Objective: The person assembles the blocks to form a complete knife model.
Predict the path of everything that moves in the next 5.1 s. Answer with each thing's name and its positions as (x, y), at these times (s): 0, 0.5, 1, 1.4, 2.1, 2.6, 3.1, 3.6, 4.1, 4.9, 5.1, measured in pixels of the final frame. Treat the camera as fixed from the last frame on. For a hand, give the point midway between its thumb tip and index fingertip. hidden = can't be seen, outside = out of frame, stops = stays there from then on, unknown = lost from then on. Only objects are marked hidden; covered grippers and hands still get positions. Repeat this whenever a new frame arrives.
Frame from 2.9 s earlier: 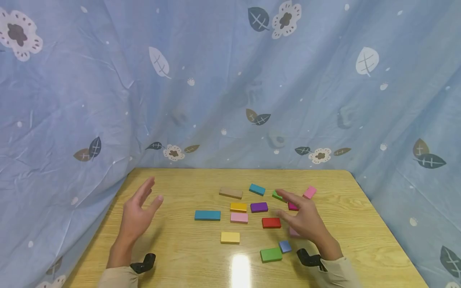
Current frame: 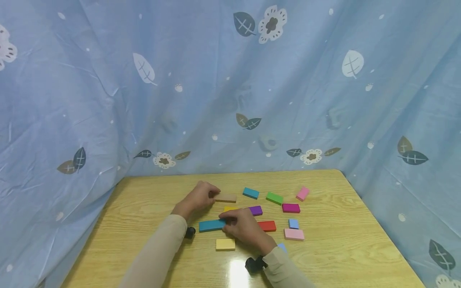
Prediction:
long natural wood block: (225, 198) (197, 195) (171, 208) (174, 217) (186, 224) (191, 225) stops
long teal block: (212, 226) (219, 221) (214, 223) (218, 225) (228, 223) (221, 224) stops
left hand: (218, 197) (188, 195) (162, 211) (165, 221) (178, 227) (184, 226) stops
right hand: (221, 224) (229, 221) (225, 223) (228, 225) (237, 225) (231, 225) (228, 225) (228, 225) (228, 226) (235, 222) (248, 219)

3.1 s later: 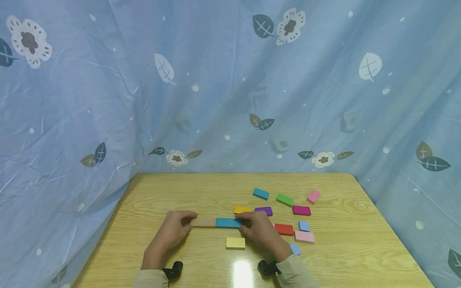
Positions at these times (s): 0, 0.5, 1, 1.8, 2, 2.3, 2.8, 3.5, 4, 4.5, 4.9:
light pink block: hidden hidden hidden hidden (264, 227) (264, 227) (266, 227) (263, 225) (256, 223) (252, 223) (251, 223)
right hand: (238, 224) (238, 224) (238, 225) (245, 222) (258, 219) (271, 222) (271, 227) (268, 226) (261, 225) (257, 225) (255, 225)

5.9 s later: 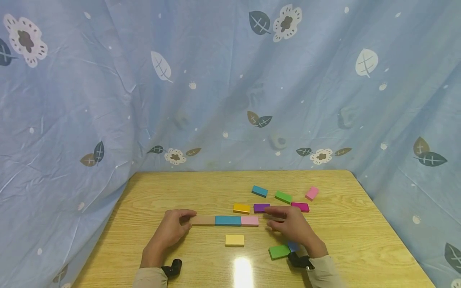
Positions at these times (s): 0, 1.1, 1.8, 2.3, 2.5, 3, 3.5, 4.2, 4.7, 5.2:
red block: hidden (281, 226) (273, 220) (269, 221) stops
right hand: (267, 219) (288, 226) (279, 221) (274, 221) (273, 221) (272, 222) (276, 219) (311, 204) (307, 206) (305, 207)

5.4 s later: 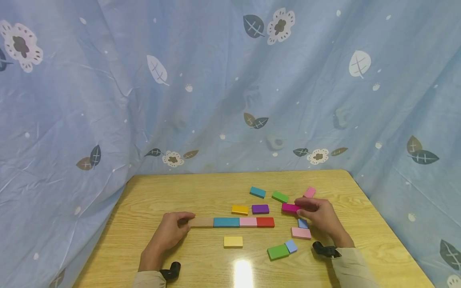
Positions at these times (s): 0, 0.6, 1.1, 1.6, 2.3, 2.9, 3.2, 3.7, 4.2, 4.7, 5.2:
magenta block: (290, 209) (283, 216) (284, 221) (283, 222) (288, 221) stops
right hand: (298, 209) (289, 217) (289, 222) (288, 222) (292, 222) (294, 222) (294, 222) (308, 226) (318, 239) (312, 239) (314, 241)

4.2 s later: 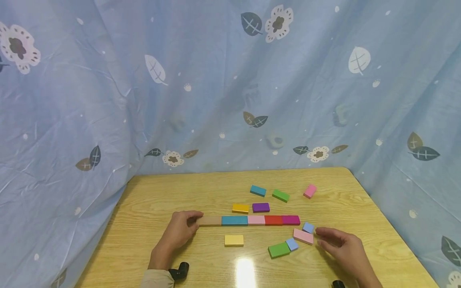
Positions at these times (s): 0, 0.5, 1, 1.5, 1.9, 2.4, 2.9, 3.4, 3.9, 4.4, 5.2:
light pink block: (303, 236) (303, 236) (306, 237) (307, 237) (289, 228) (264, 232) (263, 233) (260, 231) stops
right hand: (319, 237) (312, 237) (315, 239) (316, 237) (297, 228) (271, 234) (267, 236) (261, 235) (260, 233) (258, 232) (239, 242)

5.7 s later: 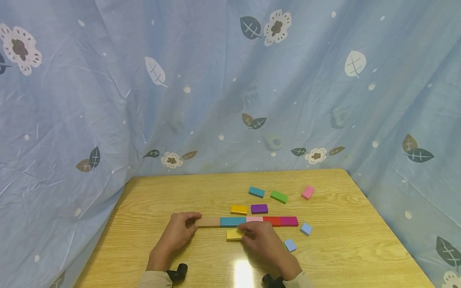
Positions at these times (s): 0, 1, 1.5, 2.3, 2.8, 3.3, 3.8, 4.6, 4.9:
green block: (279, 197) (279, 197) (279, 197) (279, 197) (279, 196) (280, 196) (287, 200) (263, 229) (250, 235)
right hand: (241, 236) (243, 234) (255, 221) (295, 198) (287, 196) (288, 198) (295, 202) (272, 229) (259, 237)

